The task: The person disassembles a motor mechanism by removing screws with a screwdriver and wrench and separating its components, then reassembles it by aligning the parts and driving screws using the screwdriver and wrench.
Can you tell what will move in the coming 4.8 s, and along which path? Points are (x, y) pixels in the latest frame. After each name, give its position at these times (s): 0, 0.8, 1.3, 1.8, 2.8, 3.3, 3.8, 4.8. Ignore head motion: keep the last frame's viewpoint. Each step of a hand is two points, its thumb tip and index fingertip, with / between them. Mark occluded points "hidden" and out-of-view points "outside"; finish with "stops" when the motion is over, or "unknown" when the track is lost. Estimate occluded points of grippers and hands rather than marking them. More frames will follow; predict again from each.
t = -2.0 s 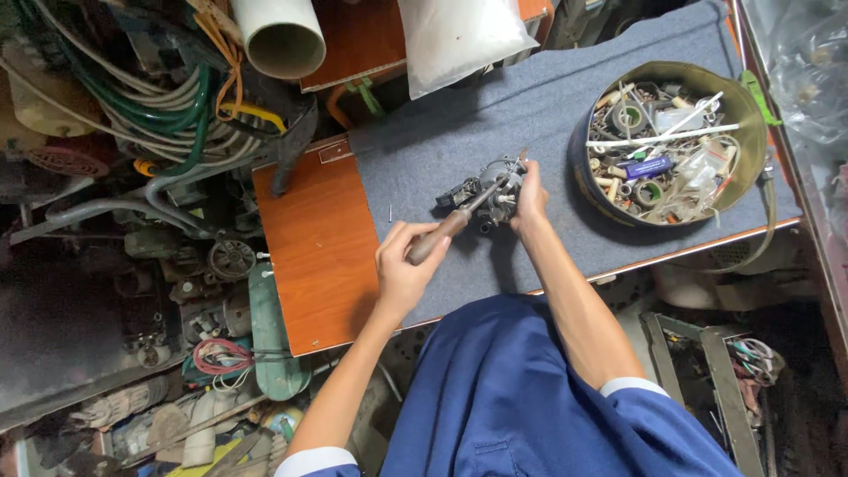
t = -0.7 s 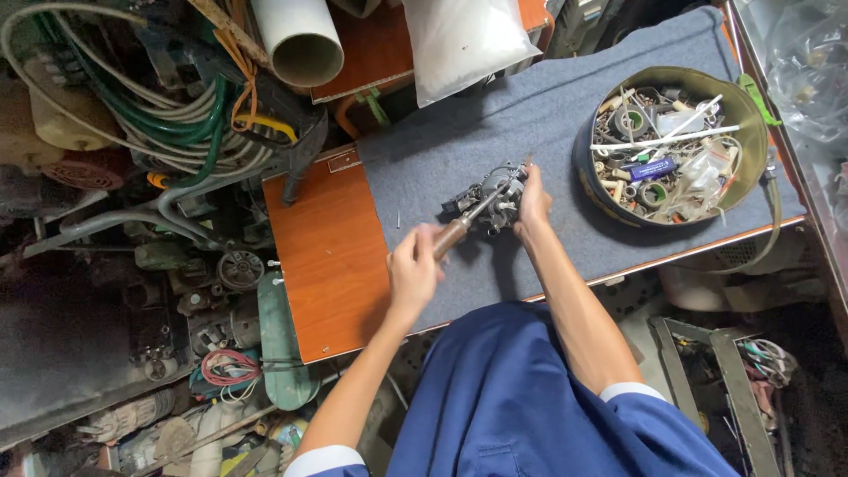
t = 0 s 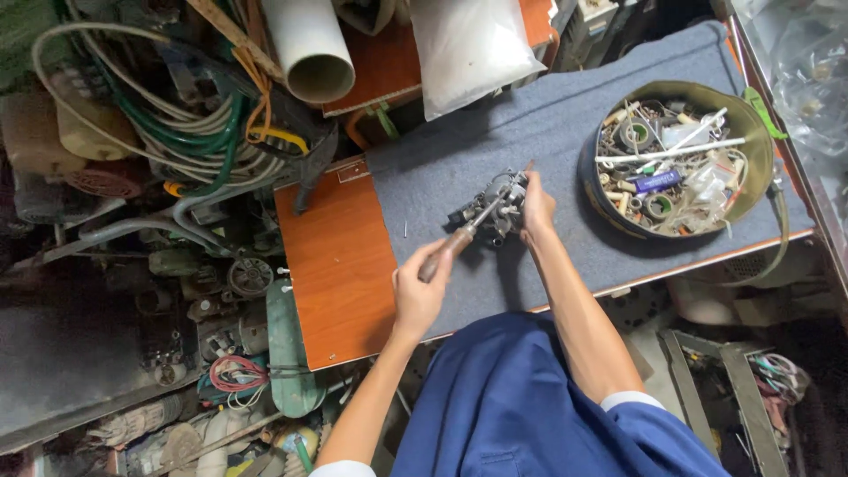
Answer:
left hand: (446, 255)/(445, 244) (456, 261)/(450, 244) (454, 272)/(454, 256) (452, 279)/(459, 266) (438, 252)/(450, 254) (454, 255)/(432, 227) (442, 251)/(468, 259) (443, 245)/(471, 258)

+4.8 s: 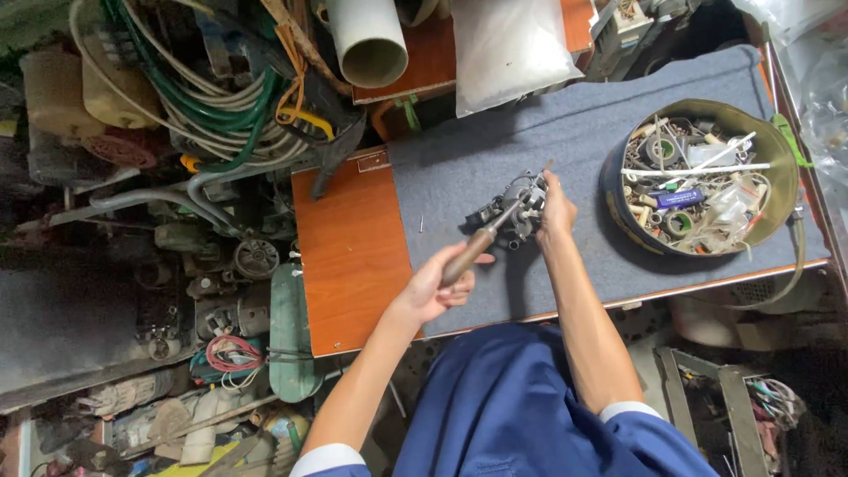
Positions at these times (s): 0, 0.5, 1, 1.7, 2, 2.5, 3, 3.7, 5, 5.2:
wooden-handled screwdriver: (484, 236) (473, 236) (479, 237) (469, 225) (458, 218) (470, 228) (469, 233) (482, 231) (462, 225) (471, 233)
left hand: (457, 241)/(484, 256) (462, 247)/(452, 232) (451, 245)/(478, 262) (466, 240)/(441, 238) (423, 219)/(435, 230) (460, 250)/(456, 236) (431, 236)/(457, 238) (476, 257)/(477, 237) (424, 228)/(446, 233) (441, 243)/(470, 258)
right hand: (549, 171)/(537, 183) (538, 171)/(531, 182) (541, 168)/(531, 180) (539, 165)/(530, 184) stops

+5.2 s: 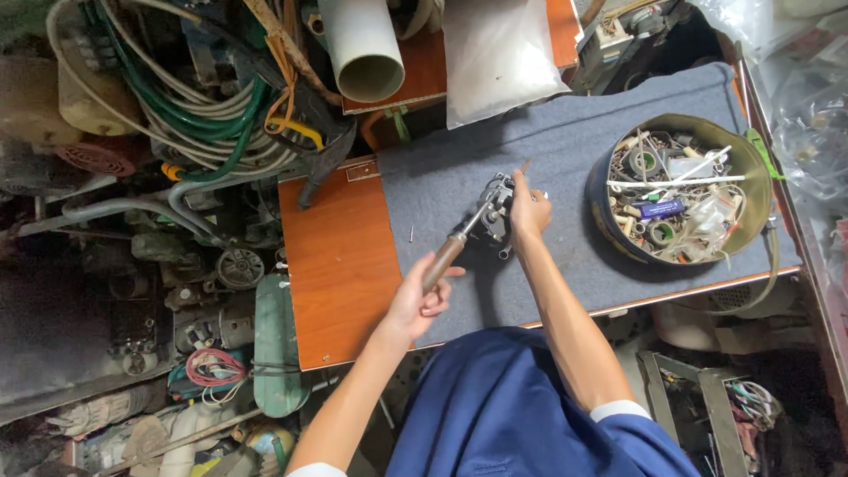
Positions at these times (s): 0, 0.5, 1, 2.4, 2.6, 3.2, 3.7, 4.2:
wooden-handled screwdriver: (456, 242) (462, 242) (449, 250) (455, 245) (457, 241) (452, 238) (460, 245) (450, 226)
left hand: (426, 252)/(456, 268) (456, 267)/(452, 243) (423, 249)/(449, 256) (442, 256)/(455, 259) (448, 266)/(449, 237) (433, 246)/(445, 258) (459, 264)/(451, 248) (442, 239)/(424, 233)

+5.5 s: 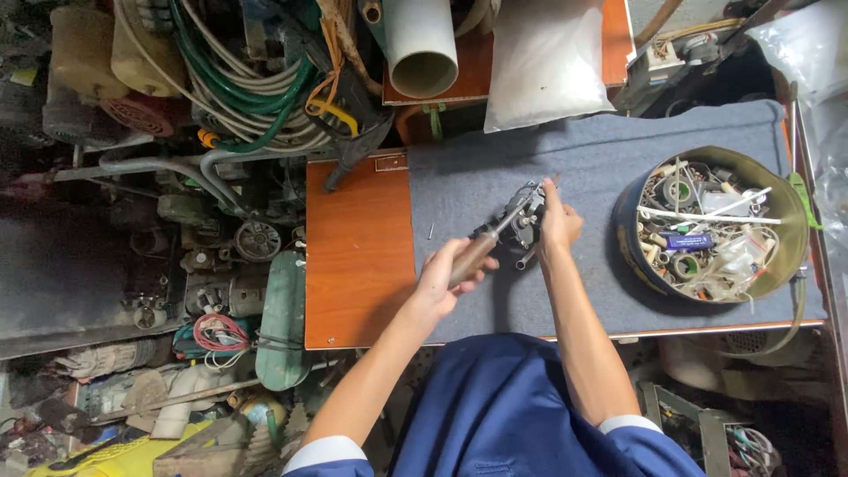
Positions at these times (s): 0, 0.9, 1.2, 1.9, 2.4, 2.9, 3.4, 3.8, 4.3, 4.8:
wooden-handled screwdriver: (486, 242) (483, 230) (486, 246) (478, 231) (484, 250) (481, 249) (470, 245) (474, 238) (481, 231) (470, 230)
left hand: (466, 241)/(485, 248) (473, 225)/(474, 225) (468, 248)/(487, 262) (473, 243)/(468, 228) (464, 260)/(474, 259) (468, 256)/(486, 270) (463, 261)/(458, 238) (450, 243)/(471, 252) (479, 250)/(474, 235) (433, 231)/(453, 232)
right hand: (547, 182)/(543, 206) (550, 187)/(544, 209) (549, 186)/(542, 211) (536, 183)/(542, 206) (537, 183)/(539, 203) (533, 183)/(531, 193) (531, 184)/(526, 192) (537, 176)/(534, 187) (531, 175)/(529, 191) (532, 176)/(535, 185)

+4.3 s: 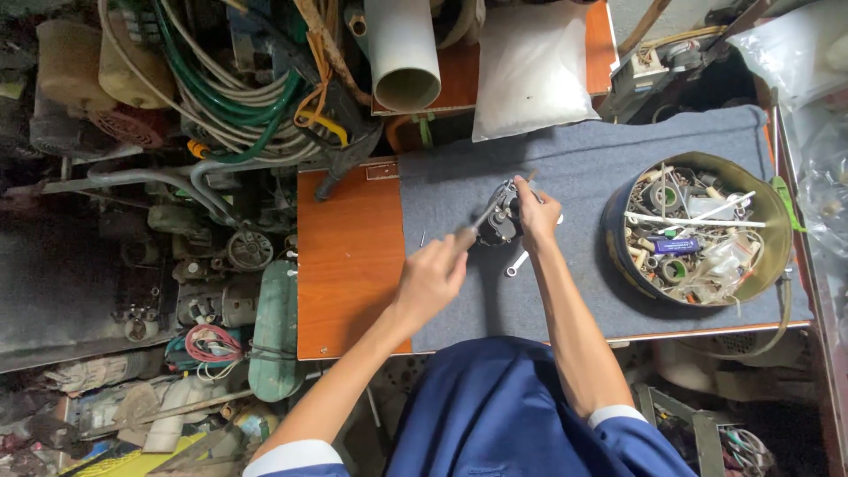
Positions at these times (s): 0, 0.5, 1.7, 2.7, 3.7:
left hand: (465, 255)/(460, 240) (420, 237)/(440, 238) (434, 248)/(454, 261) (449, 251)/(459, 257) (438, 239)/(446, 226)

